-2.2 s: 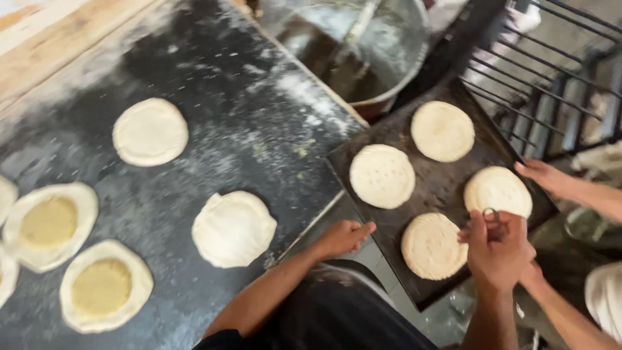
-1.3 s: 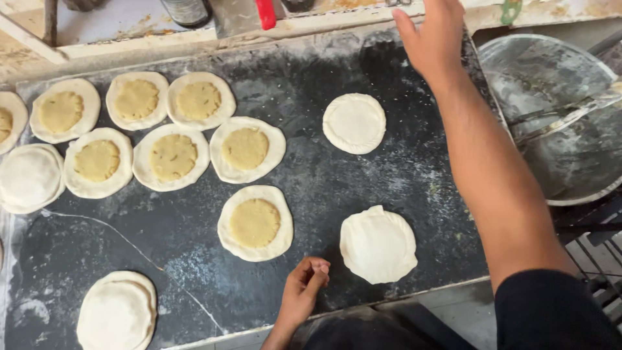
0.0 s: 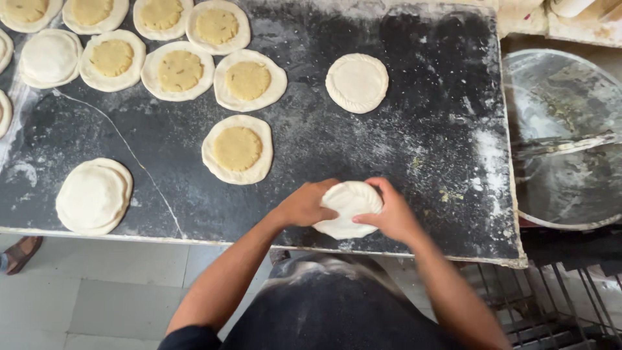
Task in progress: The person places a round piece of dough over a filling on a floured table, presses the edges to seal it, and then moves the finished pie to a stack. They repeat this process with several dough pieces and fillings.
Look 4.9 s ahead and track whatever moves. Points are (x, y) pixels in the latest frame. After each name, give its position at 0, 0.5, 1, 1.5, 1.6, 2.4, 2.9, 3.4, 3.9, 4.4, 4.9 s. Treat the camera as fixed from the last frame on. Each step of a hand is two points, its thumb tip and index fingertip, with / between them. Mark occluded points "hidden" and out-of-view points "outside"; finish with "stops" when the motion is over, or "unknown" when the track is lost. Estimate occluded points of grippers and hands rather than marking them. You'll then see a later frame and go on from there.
round filled dough pie with crimped edge: (347, 209) (317, 187) (317, 183) (317, 181) (316, 183) (316, 184) (314, 183) (313, 182) (313, 181) (314, 179) (327, 181)
left hand: (335, 216)/(341, 185) (325, 201)/(301, 166) (329, 201)/(312, 164) (330, 198)/(312, 161) (330, 198)/(312, 162) (328, 198)/(311, 162) (326, 197)/(310, 162) (326, 199)/(310, 163) (327, 197)/(310, 161) (324, 195)/(309, 160) (336, 196)/(322, 160)
right hand: (354, 218)/(364, 183) (339, 163)/(335, 150) (340, 166)/(336, 158) (348, 173)/(341, 163) (346, 174)/(340, 163) (347, 173)/(349, 171) (350, 182)/(348, 174) (348, 191)/(346, 179) (350, 195)/(349, 183) (353, 191)/(352, 182) (359, 209)/(359, 188)

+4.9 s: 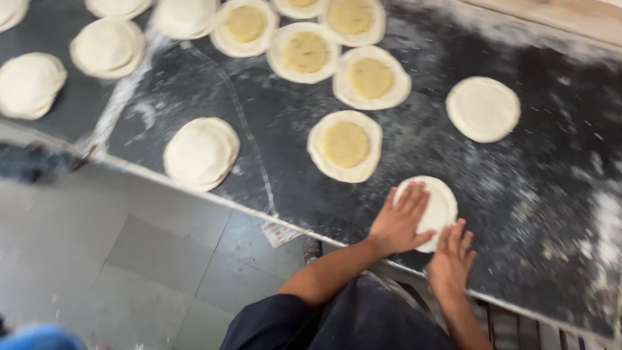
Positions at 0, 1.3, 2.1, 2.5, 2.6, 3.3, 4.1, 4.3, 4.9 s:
round filled dough pie with crimped edge: (425, 213) (415, 209) (409, 213) (415, 230) (417, 229) (422, 216) stops
left hand: (433, 232)/(425, 190) (419, 222)/(418, 190) (434, 205)/(429, 185) (410, 229)/(431, 207) (416, 226)/(426, 202) (395, 210)/(392, 184) (398, 209)/(395, 186) stops
right hand: (443, 248)/(448, 227) (426, 246)/(433, 237) (430, 232)/(446, 224) (414, 242)/(438, 221) (428, 237)/(442, 211) (432, 189)/(429, 182) (444, 202)/(443, 182) (445, 201)/(439, 191) (453, 220)/(443, 204)

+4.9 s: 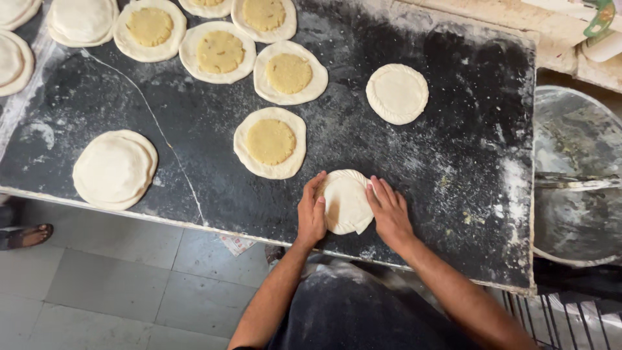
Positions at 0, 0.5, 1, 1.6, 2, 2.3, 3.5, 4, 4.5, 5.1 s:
round filled dough pie with crimped edge: (346, 201) (345, 200) (346, 198) (343, 196) (341, 195) (339, 194) (332, 192) stops
left hand: (320, 194)/(319, 174) (320, 192)/(320, 173) (320, 192)/(321, 173) (317, 189)/(320, 172) (314, 189)/(317, 173) (312, 189)/(317, 172) (298, 185)/(306, 171) stops
right hand: (376, 198)/(367, 184) (373, 204)/(373, 182) (377, 208)/(372, 192) (374, 200)/(372, 190) (369, 213)/(370, 197) (366, 216)/(367, 204) (358, 223)/(361, 212) (355, 221)/(360, 212) (352, 226)/(358, 218) (347, 225)/(354, 222)

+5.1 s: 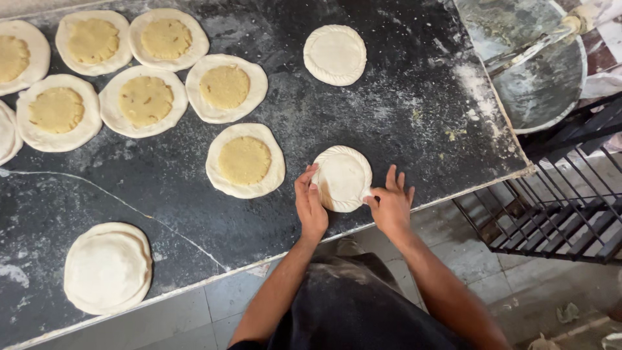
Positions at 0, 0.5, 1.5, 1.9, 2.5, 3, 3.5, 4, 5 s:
round filled dough pie with crimped edge: (341, 179) (343, 178) (343, 175) (344, 173) (344, 178) (358, 189) (372, 161) (371, 164) (373, 169)
left hand: (313, 186)/(315, 172) (315, 185)/(316, 172) (318, 186)/(318, 169) (314, 188)/(316, 167) (314, 194)/(310, 170) (319, 191)/(312, 168) (341, 177)/(327, 157) (334, 178)/(322, 156) (338, 160)/(338, 142)
right hand: (369, 199)/(373, 193) (369, 205)/(376, 196) (362, 202)/(363, 198) (374, 212)/(363, 191) (359, 158)/(352, 150) (358, 192)/(354, 167) (389, 134)/(393, 97) (336, 154)/(333, 115) (363, 184)/(359, 153)

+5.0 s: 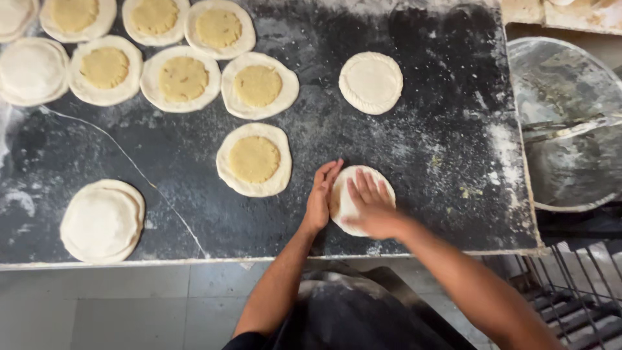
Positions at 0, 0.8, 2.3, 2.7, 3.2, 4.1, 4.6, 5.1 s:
round filled dough pie with crimped edge: (362, 200) (362, 205) (350, 204) (349, 201) (361, 43) (358, 27) stops
round two-layer filled dough pie: (102, 222) (102, 222) (102, 222) (102, 222) (102, 222) (100, 254) (104, 243) (105, 246)
left hand: (326, 182)/(335, 164) (337, 190)/(342, 169) (320, 204)/(317, 182) (299, 228)/(289, 205) (283, 253)/(273, 234) (82, 279)/(61, 276) (73, 245)/(69, 258) (76, 258)/(66, 251)
right hand: (349, 212)/(355, 180) (342, 238)/(349, 206) (366, 184)/(379, 171) (360, 209)/(370, 187) (386, 42)/(395, 19) (167, 267)/(165, 251) (120, 232)/(137, 219) (123, 237)/(130, 220)

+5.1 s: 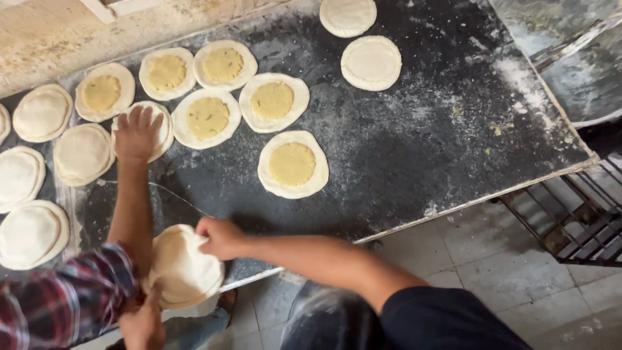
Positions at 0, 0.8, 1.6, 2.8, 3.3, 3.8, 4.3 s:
round two-layer filled dough pie: (183, 266) (415, 158) (419, 153) (415, 158) (410, 164) stops
left hand: (163, 280)/(153, 277) (384, 173)/(374, 165) (380, 161)/(372, 165) (429, 153)/(424, 131) (422, 158)/(416, 136) (392, 155)/(391, 129) (349, 161)/(356, 149)
right hand: (200, 248)/(201, 232) (427, 151)/(428, 131) (393, 171)/(388, 145) (416, 207)/(414, 183) (439, 159)/(428, 145) (407, 140)/(399, 130) (381, 164)/(381, 146)

